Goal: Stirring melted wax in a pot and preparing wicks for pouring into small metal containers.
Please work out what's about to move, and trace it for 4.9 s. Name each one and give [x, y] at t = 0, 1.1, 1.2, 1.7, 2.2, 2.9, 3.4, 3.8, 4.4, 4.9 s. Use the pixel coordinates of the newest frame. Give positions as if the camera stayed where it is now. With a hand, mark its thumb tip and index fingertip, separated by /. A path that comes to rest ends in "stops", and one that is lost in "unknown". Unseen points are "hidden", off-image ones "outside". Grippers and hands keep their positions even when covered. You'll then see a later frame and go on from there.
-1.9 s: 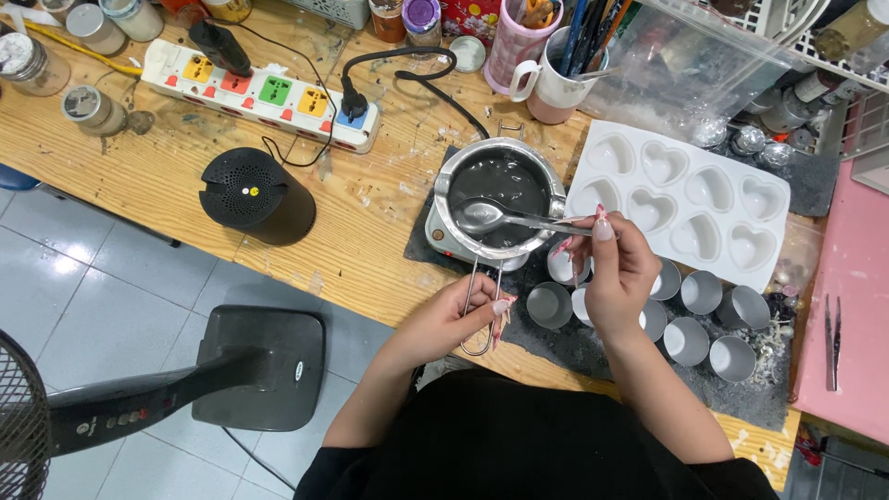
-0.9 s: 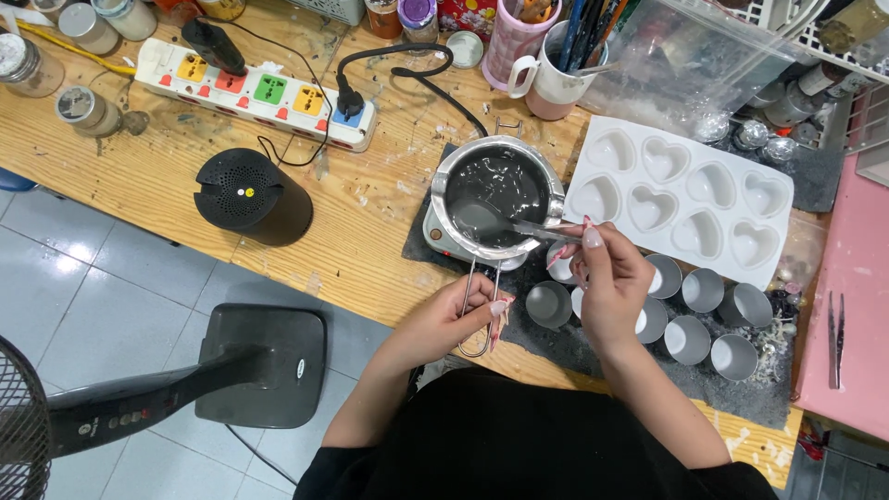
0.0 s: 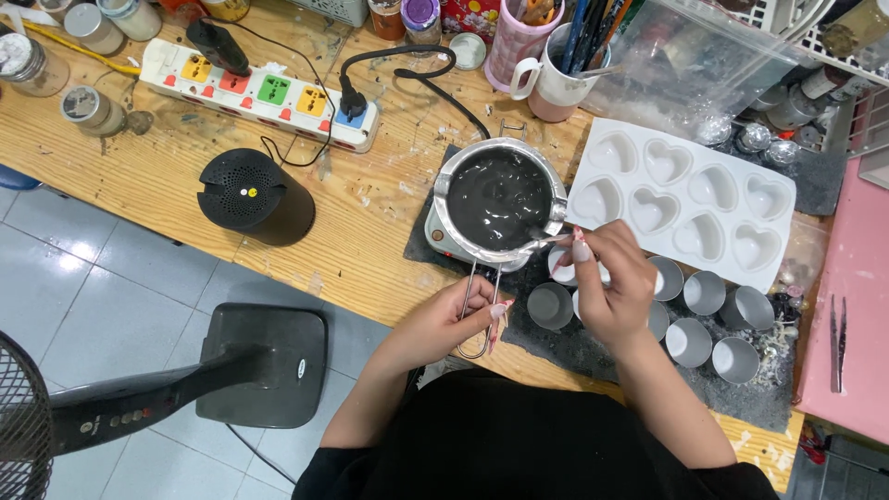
metal spoon: [551, 239] [536, 247] [537, 249] [538, 248] [551, 225] [776, 289] [870, 351] [824, 284] [545, 237] [536, 231]
left hand: [498, 311]/[495, 311] [498, 312]/[495, 311] [497, 312]/[495, 311] [497, 309]/[496, 309] [496, 303]/[503, 307] [508, 307]/[515, 319] [508, 306]/[512, 321] [503, 307]/[509, 323] [487, 304]/[496, 339] [488, 305]/[494, 341]
right hand: [577, 241]/[565, 237] [601, 269]/[588, 265] [597, 273]/[585, 269] [602, 267]/[587, 264] [640, 211]/[612, 215] [888, 332]/[840, 326] outside outside/[882, 351] [565, 227]/[553, 219] [616, 222]/[592, 224]

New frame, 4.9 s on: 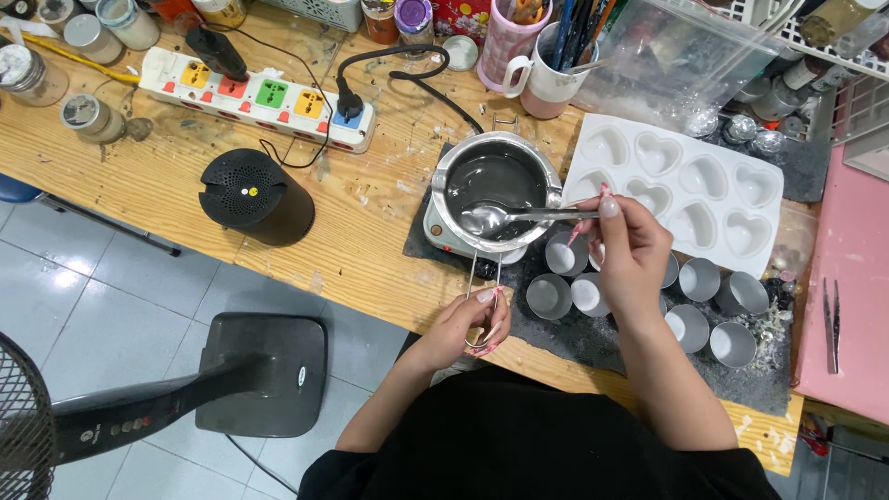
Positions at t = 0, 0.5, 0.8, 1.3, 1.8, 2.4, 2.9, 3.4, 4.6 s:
metal spoon: [531, 214] [553, 211] [533, 226] [542, 217] [555, 228] [537, 226] [540, 201] [530, 206] [560, 203]
left hand: [485, 288]/[491, 324] [490, 294]/[493, 329] [491, 297]/[494, 331] [493, 297]/[494, 331] [492, 299]/[497, 335] [493, 300]/[498, 334] [492, 294]/[497, 327] [493, 289]/[500, 320] [492, 275]/[467, 288]
right hand: [608, 202]/[585, 205] [587, 222]/[578, 218] [599, 221]/[576, 226] [625, 219]/[602, 218] [589, 224]/[580, 225] [620, 221]/[593, 226] [565, 219]/[560, 210] [596, 196]/[571, 199] [632, 213]/[613, 209]

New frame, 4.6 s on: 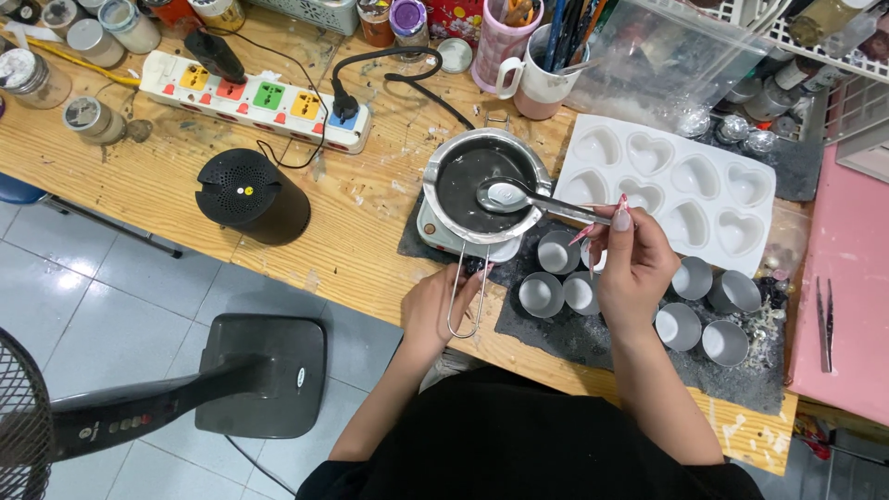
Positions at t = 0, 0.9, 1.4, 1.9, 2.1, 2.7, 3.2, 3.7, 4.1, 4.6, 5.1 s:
metal spoon: [550, 204] [549, 204] [546, 202] [545, 200] [551, 190] [530, 217] [520, 211] [524, 215] [519, 207] [539, 180] [524, 223]
left hand: [486, 276]/[462, 289] [488, 278]/[460, 283] [490, 277]/[458, 274] [489, 277]/[460, 279] [487, 281]/[458, 275] [484, 300]/[498, 290] [489, 304]/[495, 293] stops
right hand: [620, 213]/[602, 209] [616, 219]/[596, 214] [611, 221]/[596, 215] [606, 216]/[597, 210] [614, 208]/[598, 203] [562, 210]/[546, 215] [595, 206]/[570, 208] [543, 207]/[537, 197] [567, 204]/[556, 202] [574, 208]/[572, 201] [574, 221]/[555, 223]

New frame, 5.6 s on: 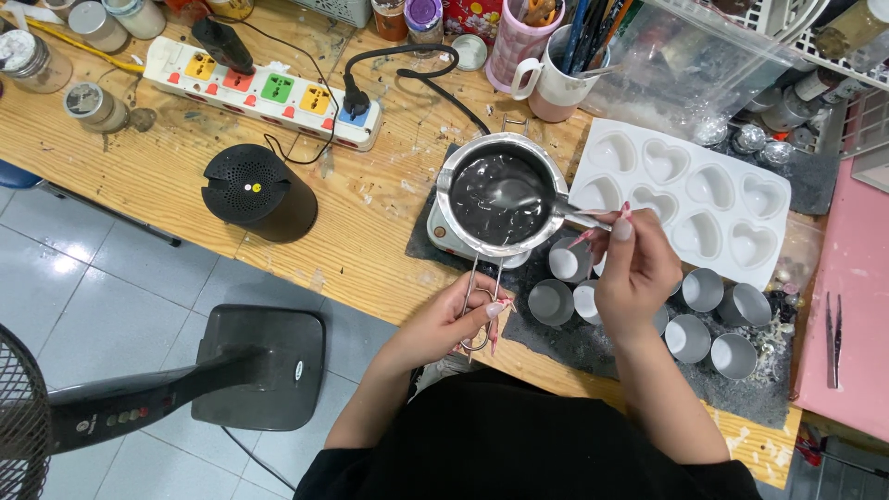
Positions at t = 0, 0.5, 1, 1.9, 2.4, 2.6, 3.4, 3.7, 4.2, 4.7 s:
metal spoon: [563, 207] [538, 208] [553, 201] [536, 228] [553, 186] [541, 215] [534, 197] [534, 231] [552, 207] [530, 219]
right hand: [622, 219]/[602, 217] [578, 209]/[561, 208] [614, 214]/[604, 219] [612, 229]/[584, 231] [590, 208]/[584, 196] [561, 213]/[555, 201] [562, 229]/[554, 214] [564, 244]/[561, 228] [585, 224]/[581, 221] [611, 214]/[584, 216]

